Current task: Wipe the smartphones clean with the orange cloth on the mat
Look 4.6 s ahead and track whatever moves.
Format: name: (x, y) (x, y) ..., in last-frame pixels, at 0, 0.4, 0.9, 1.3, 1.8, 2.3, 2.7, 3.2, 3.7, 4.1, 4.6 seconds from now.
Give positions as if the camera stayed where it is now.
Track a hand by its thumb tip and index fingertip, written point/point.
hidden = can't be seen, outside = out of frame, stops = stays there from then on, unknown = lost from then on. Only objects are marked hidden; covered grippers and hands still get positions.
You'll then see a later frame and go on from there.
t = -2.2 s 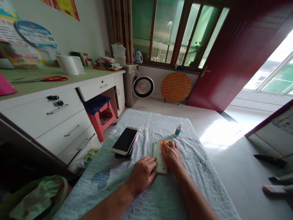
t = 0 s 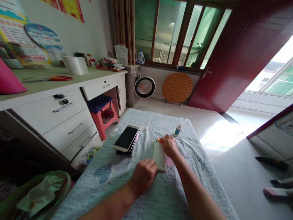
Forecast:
orange cloth: (160, 141) (166, 146) (159, 153) (158, 142) (160, 152) (159, 160) (161, 155) (157, 155) (163, 154) (159, 164) (161, 153)
left hand: (155, 168)/(155, 172) (156, 168)/(155, 172) (157, 167)/(156, 170) (155, 167)/(154, 171) (157, 168)/(156, 171) (158, 167)/(156, 170) (157, 168)/(155, 170) (156, 167)/(156, 170) (156, 168)/(155, 170) (156, 166)/(158, 160) (156, 168)/(157, 168)
right hand: (161, 140)/(160, 143) (168, 147)/(167, 152) (162, 157)/(160, 160) (159, 146)/(157, 147) (163, 156)/(159, 158) (162, 161)/(160, 166) (164, 158)/(160, 161) (161, 158)/(157, 160) (165, 157)/(162, 160) (161, 167)/(157, 173) (163, 156)/(158, 157)

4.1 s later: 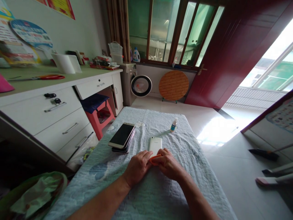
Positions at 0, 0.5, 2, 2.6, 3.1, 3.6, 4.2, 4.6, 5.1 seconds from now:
orange cloth: (155, 159) (157, 149) (163, 148) (153, 160) (157, 161) (152, 158) (160, 155) (154, 160) (158, 163)
left hand: (152, 160)/(154, 155) (152, 163)/(153, 163) (152, 168)/(153, 164) (150, 163)/(155, 150) (148, 166)/(154, 157) (150, 161)/(153, 150) (150, 163)/(153, 154) (145, 158)/(154, 155) (143, 161)/(153, 156)
right hand: (157, 161)/(153, 167) (159, 151)/(154, 153) (165, 152)/(162, 153) (157, 165)/(153, 167) (161, 163)/(155, 165) (156, 163)/(150, 162) (162, 157)/(158, 160) (158, 165)/(150, 167) (160, 167)/(154, 171)

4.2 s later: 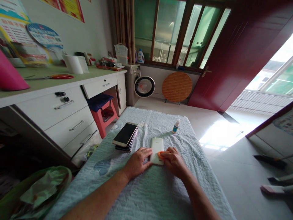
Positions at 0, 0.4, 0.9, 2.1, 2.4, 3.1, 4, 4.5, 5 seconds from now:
orange cloth: (161, 155) (155, 160) (159, 163) (164, 149) (164, 158) (164, 157) (159, 137) (149, 139) (151, 137)
left hand: (151, 163)/(155, 154) (147, 158)/(155, 156) (145, 161)/(155, 156) (151, 163)/(155, 156) (151, 164)/(154, 152) (154, 166)/(155, 150) (155, 162)/(155, 150) (155, 163)/(153, 149) (154, 160)/(149, 137)
right hand: (163, 157)/(160, 160) (159, 165)/(152, 167) (161, 167)/(155, 171) (166, 154)/(164, 157) (168, 160)/(166, 164) (168, 159)/(166, 163) (160, 136)/(158, 137) (149, 138)/(147, 139) (149, 161)/(145, 161)

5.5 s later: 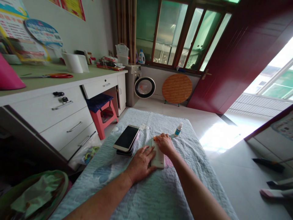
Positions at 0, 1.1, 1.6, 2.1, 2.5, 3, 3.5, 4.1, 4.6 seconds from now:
orange cloth: (156, 139) (159, 162) (169, 152) (171, 153) (174, 157) stops
white smartphone: (158, 153) (158, 153) (159, 154) (158, 154) (158, 153) (157, 150) (158, 149) (166, 150) (189, 145)
left hand: (157, 168)/(157, 150) (156, 166)/(156, 153) (156, 167)/(154, 150) (157, 164)/(155, 156) (157, 167)/(155, 161) (156, 164)/(155, 156) (151, 161)/(156, 153) (159, 166)/(164, 156) (157, 167)/(166, 159)
right hand: (157, 140)/(155, 140) (160, 164)/(158, 167) (169, 154)/(168, 155) (166, 162)/(164, 165) (162, 163)/(159, 157) (157, 158)/(158, 149) (161, 156)/(158, 148) (167, 160)/(167, 152) (186, 152)/(191, 143)

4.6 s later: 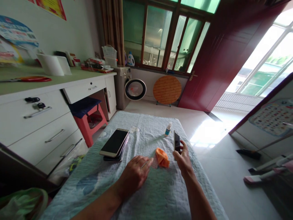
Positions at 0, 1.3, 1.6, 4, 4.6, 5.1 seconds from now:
white smartphone: (177, 143) (178, 150) stops
gold smartphone with black screen: (114, 142) (114, 142) (114, 142) (118, 142) (117, 138) (143, 148)
left hand: (147, 168)/(155, 160) (143, 167)/(152, 159) (143, 166)/(152, 158) (117, 140)/(120, 136) (114, 137)/(112, 130) (146, 165)/(135, 140)
right hand: (175, 151)/(180, 141) (176, 154)/(184, 145) (176, 154)/(184, 145) (111, 159)/(118, 141) (112, 158)/(119, 135) (148, 161)/(146, 152)

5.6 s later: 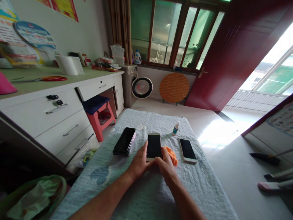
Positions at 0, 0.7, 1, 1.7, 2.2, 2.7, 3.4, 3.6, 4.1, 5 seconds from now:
orange cloth: (172, 156) (173, 153) (168, 151) (162, 147) (159, 149) (159, 147) (154, 141) (157, 140) (160, 138) (160, 139)
left hand: (156, 160)/(149, 141) (155, 162)/(152, 148) (153, 162)/(153, 149) (155, 163)/(153, 151) stops
right hand: (157, 159)/(156, 147) (162, 157)/(159, 148) (168, 151)/(168, 147) (164, 150)/(160, 151) (159, 153)/(156, 153) (160, 153)/(156, 150) (156, 145)/(153, 145) (159, 142)/(156, 144) (161, 139)/(158, 141) (162, 140)/(159, 141)

